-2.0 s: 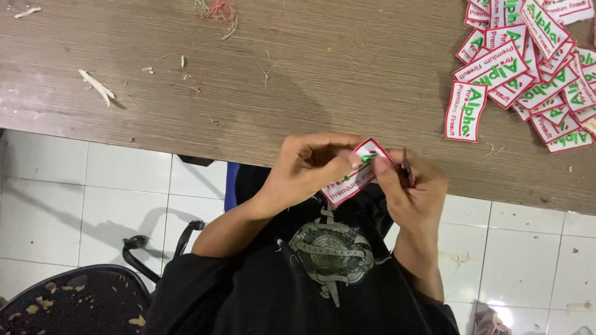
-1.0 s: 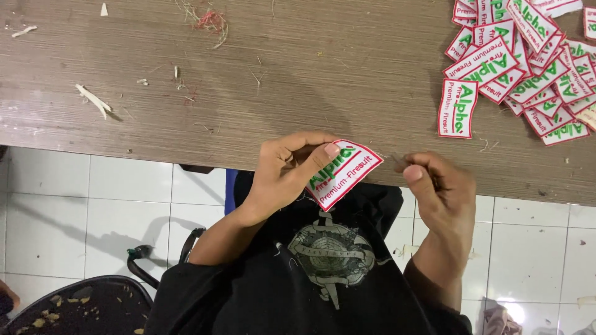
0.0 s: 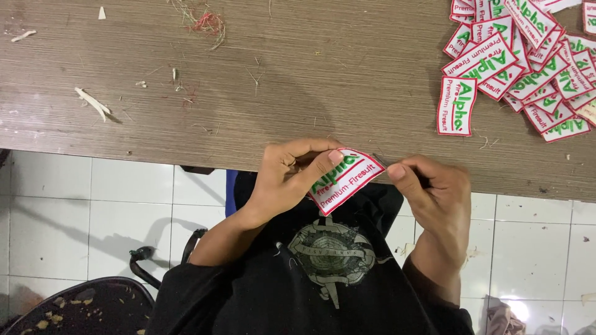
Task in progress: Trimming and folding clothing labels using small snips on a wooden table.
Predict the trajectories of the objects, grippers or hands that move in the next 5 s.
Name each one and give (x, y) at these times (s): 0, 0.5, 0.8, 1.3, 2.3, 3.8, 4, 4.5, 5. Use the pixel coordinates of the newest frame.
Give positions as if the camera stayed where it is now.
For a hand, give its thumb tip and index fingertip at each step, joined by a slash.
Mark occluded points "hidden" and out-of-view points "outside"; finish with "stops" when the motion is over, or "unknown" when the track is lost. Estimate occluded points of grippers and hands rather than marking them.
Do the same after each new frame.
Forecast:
red-bordered Alpha clothing label: (346, 178) (344, 178) (347, 182) (338, 160) (343, 166) (358, 172) (358, 171) (357, 174) (355, 182)
red-handled thread snips: (387, 167) (417, 162) (413, 161) (370, 164) (369, 162) (376, 157) (377, 158) (377, 161) (396, 150)
left hand: (338, 155)/(345, 146) (340, 154)/(345, 147) (355, 165)/(360, 153) (330, 144)/(326, 137) (337, 147)/(329, 140) (354, 155)/(347, 149) (354, 154)/(346, 149) (354, 158)/(346, 152) (351, 162)/(342, 153)
right hand: (396, 161)/(391, 181) (397, 169)/(395, 163) (388, 143)/(386, 148) (371, 172)/(364, 174) (371, 164)/(359, 178) (378, 158)/(377, 188) (384, 160)/(381, 188) (379, 163)/(374, 191) (404, 155)/(383, 174)

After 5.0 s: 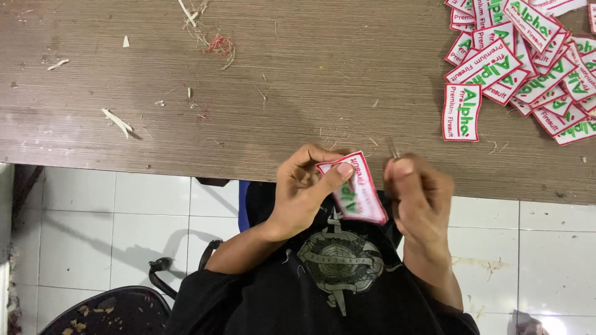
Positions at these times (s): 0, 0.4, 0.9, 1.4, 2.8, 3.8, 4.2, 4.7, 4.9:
red-bordered Alpha clothing label: (356, 188) (335, 186) (337, 187) (340, 187) (347, 163) (343, 168) (344, 172) (361, 164) (402, 144)
red-handled thread snips: (395, 156) (395, 177) (401, 181) (407, 176) (394, 186) (386, 165) (370, 196) (428, 157) (472, 145)
left hand: (351, 169)/(343, 160) (345, 177)/(340, 148) (350, 179)/(343, 152) (349, 175)/(346, 156) (350, 178)/(350, 177) (340, 177)/(343, 153) (342, 182)/(350, 158) (341, 184)/(346, 181) (285, 147)/(295, 146)
right hand: (402, 161)/(383, 179) (396, 173)/(394, 185) (386, 181)/(398, 191) (395, 175)/(406, 187) (364, 163)/(371, 157) (369, 167)/(394, 153) (357, 154)/(355, 158) (393, 141)/(398, 150) (436, 129)/(439, 153)

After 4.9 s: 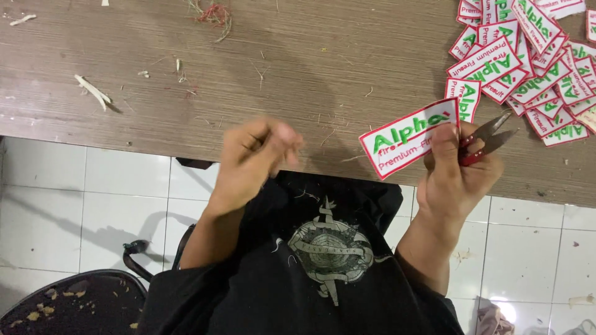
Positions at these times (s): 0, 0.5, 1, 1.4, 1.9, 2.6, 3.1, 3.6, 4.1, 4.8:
red-bordered Alpha clothing label: (410, 138) (359, 148) (328, 143) (331, 147) (333, 149) (335, 171) (346, 165) (352, 143) (354, 146) (354, 157)
red-handled thread snips: (482, 143) (403, 157) (390, 152) (376, 179) (377, 177) (389, 161) (398, 150) (367, 152) (365, 154) (367, 157)
left hand: (293, 132)/(302, 132) (332, 147)/(340, 130) (315, 154)/(326, 150) (319, 152)/(327, 154) (324, 147)/(327, 150) (349, 162)/(354, 129) (341, 150)/(343, 134) (334, 138)/(334, 124) (337, 140)/(339, 130) (343, 147)/(345, 135)
right hand: (447, 124)/(446, 149) (371, 145)/(380, 159) (391, 171)/(374, 152) (354, 175)/(378, 167) (359, 174)/(381, 166) (362, 152)/(366, 158) (373, 139)/(374, 148) (358, 148)/(372, 150) (355, 151)/(365, 158) (360, 151)/(371, 161)

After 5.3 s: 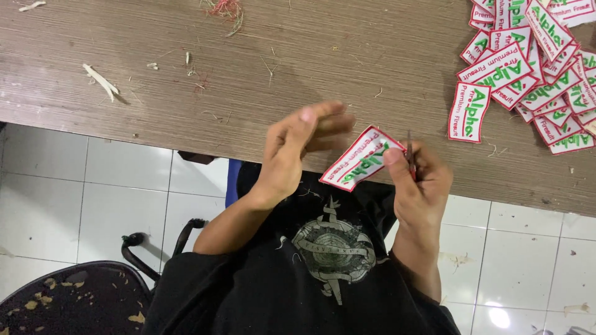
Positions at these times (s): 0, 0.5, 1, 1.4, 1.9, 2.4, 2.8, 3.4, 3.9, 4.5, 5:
red-bordered Alpha clothing label: (363, 159) (368, 141) (362, 143) (363, 147) (373, 156) (356, 150) (355, 150) (352, 153) (356, 156) (392, 144) (401, 145)
red-handled thread snips: (411, 157) (392, 159) (381, 162) (380, 164) (423, 150) (392, 168) (392, 168) (383, 169) (387, 172) (442, 148) (451, 151)
left hand: (326, 121)/(346, 115) (355, 150)/(356, 137) (349, 154)/(353, 144) (345, 154)/(352, 147) (351, 161)/(359, 151) (343, 154)/(352, 147) (349, 153)/(355, 142) (349, 153)/(353, 149) (350, 155)/(353, 150) (357, 202)/(363, 198) (349, 177)/(357, 177)
right hand: (390, 150)/(391, 155) (376, 152)/(399, 147) (367, 156)/(388, 154) (366, 158)/(387, 156) (389, 144)/(401, 138) (377, 162)/(402, 159) (376, 160)/(402, 159) (372, 164)/(390, 164) (371, 166)/(393, 163) (409, 143)/(406, 154) (420, 143)/(417, 157)

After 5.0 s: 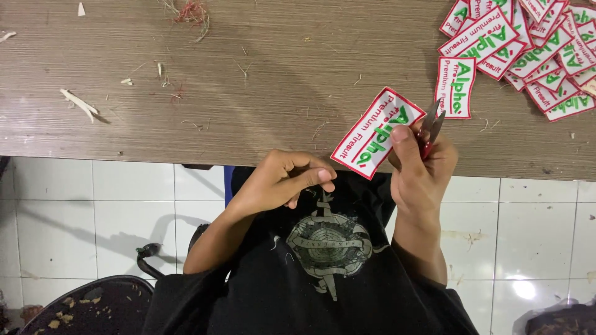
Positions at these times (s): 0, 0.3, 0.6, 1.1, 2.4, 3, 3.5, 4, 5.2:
red-bordered Alpha clothing label: (377, 133) (372, 136) (364, 137) (466, 67) (457, 79) stops
red-handled thread snips: (430, 133) (423, 133) (413, 133) (517, 82) (480, 117) (480, 112) (489, 127) (457, 113) (415, 141)
small stack of Alpha labels: hidden hidden hidden hidden outside (328, 50) (323, 41) stops
red-bordered Alpha clothing label: hidden hidden hidden hidden hidden hidden (316, 48) (333, 150) (340, 150)
left hand: (327, 172)/(336, 172) (327, 168)/(337, 167) (328, 151)/(340, 141) (345, 173)/(357, 133) outside (322, 55)/(324, 24) (311, 44)/(289, 63) (330, 152)/(322, 162) (336, 159)/(336, 146)
right hand: (398, 129)/(396, 144) (391, 130)/(392, 146) (380, 128)/(387, 148) (495, 79)/(501, 79) (466, 106)/(444, 109) (460, 110)/(441, 107) (474, 117)/(451, 112) (420, 103)/(415, 111) (379, 132)/(378, 139)

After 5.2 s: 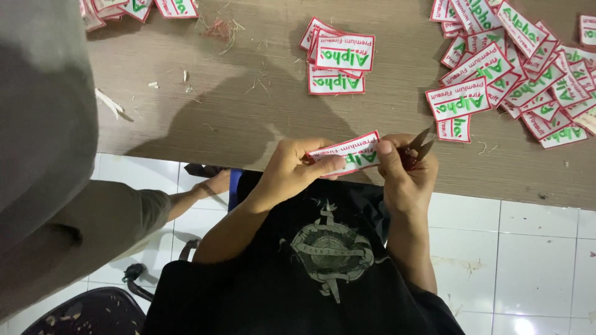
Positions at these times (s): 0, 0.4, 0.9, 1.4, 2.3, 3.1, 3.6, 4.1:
red-handled thread snips: (416, 152) (417, 150) (432, 151) (409, 155) (428, 140) (409, 149) (391, 153) (385, 157)
red-bordered Alpha clothing label: (346, 155) (360, 166) (363, 139) (350, 140) (385, 118) (373, 122) (367, 122) (360, 128)
left hand: (343, 163)/(343, 152) (360, 171)/(362, 157) (302, 131)/(312, 145) (300, 116)/(275, 66) (236, 119)/(286, 165) (335, 148)/(339, 119) (344, 141)/(349, 124) (339, 146)/(346, 122)
right hand: (383, 142)/(382, 148) (418, 155)/(375, 152) (380, 155)/(398, 142) (367, 155)/(381, 138) (406, 130)/(399, 139) (392, 136)/(383, 146) (372, 150)/(397, 140) (369, 154)/(386, 148)

